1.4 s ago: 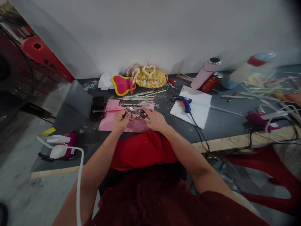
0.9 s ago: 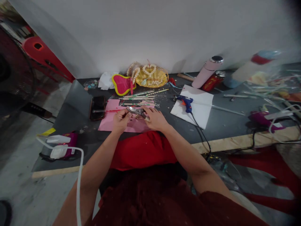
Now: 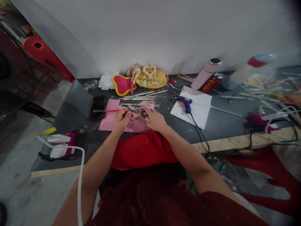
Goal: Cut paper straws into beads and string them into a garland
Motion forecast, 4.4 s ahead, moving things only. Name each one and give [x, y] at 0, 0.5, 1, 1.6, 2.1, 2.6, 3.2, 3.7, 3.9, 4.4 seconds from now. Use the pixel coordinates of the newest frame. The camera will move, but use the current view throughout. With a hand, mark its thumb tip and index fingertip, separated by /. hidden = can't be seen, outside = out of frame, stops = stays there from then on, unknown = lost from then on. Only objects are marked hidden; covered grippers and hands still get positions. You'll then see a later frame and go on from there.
metal cutters with red and black handles: [140, 112] [141, 112] [141, 111] [140, 113] [142, 109] [142, 110] [146, 106] [141, 110] stops
left hand: [131, 111]/[132, 114] [131, 111]/[131, 115] [129, 111]/[130, 114] [128, 113]/[130, 116] [127, 111]/[127, 111] [130, 112]/[128, 112] [129, 112]/[126, 107] [129, 110]/[127, 110] [131, 110]/[129, 111] [133, 113]/[131, 113]
right hand: [147, 119]/[143, 108] [147, 118]/[143, 105] [144, 117]/[145, 108] [145, 120]/[143, 116] [147, 118]/[144, 113] [146, 118]/[144, 114] [146, 115]/[146, 110] [144, 118]/[144, 114] stops

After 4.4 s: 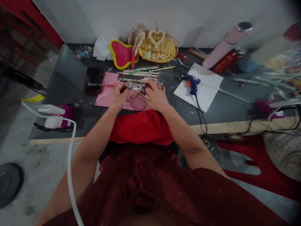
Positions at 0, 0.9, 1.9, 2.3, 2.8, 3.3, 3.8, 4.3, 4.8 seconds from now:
right hand: [144, 95]/[144, 91] [143, 96]/[145, 84] [146, 97]/[145, 81] [146, 96]/[145, 84] [145, 96]/[145, 85] [146, 97]/[145, 81] [144, 96]/[145, 84] stops

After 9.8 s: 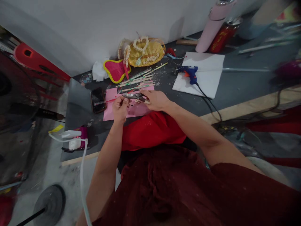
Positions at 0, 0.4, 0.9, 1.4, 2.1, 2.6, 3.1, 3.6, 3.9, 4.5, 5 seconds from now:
right hand: [145, 103]/[141, 92] [145, 102]/[140, 91] [145, 102]/[140, 92] [144, 101]/[140, 91] [144, 102]/[140, 89] [143, 101]/[143, 99] [145, 102]/[142, 97] [144, 101]/[140, 87] [145, 101]/[141, 90] [144, 101]/[141, 92] [144, 103]/[139, 89]

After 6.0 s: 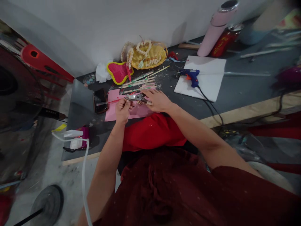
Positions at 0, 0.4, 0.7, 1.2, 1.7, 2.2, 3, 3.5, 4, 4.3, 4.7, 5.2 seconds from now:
metal cutters with red and black handles: [141, 97] [146, 96] [152, 92] [155, 90] stops
left hand: [130, 99]/[131, 104] [124, 96]/[126, 98] [131, 99]/[130, 99] [138, 105]/[138, 102] [138, 105]/[139, 102] [136, 103]/[138, 101] [141, 105]/[141, 110] [143, 108]/[143, 114] [144, 110]/[145, 117] [143, 110]/[143, 117] [143, 107]/[142, 113] [140, 105]/[139, 105]
right hand: [146, 104]/[141, 91] [146, 100]/[145, 86] [150, 96]/[154, 85] [144, 97]/[141, 97] [142, 102]/[140, 103] [141, 101]/[142, 103] [141, 104]/[143, 107] [140, 104]/[145, 111] [140, 107]/[144, 115] [140, 106]/[145, 114] [140, 102]/[145, 109] [142, 97]/[147, 106]

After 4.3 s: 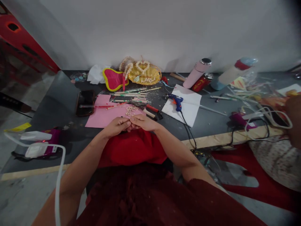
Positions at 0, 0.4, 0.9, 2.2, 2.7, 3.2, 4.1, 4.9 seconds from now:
metal cutters with red and black handles: [148, 108] [148, 108] [148, 108] [150, 100] [142, 100] [132, 107] [130, 108] [131, 110]
left hand: [132, 123]/[130, 130] [132, 120]/[130, 125] [129, 117]/[129, 116] [118, 107]/[117, 109] [116, 106]/[114, 107] [116, 106]/[115, 108] [121, 109]/[119, 110] [122, 108]/[120, 110]
right hand: [130, 119]/[133, 127] [131, 115]/[134, 122] [134, 110]/[137, 120] [147, 101]/[148, 101] [141, 112]/[138, 107] [138, 118]/[134, 111] [135, 118]/[132, 111] [136, 117]/[134, 105]

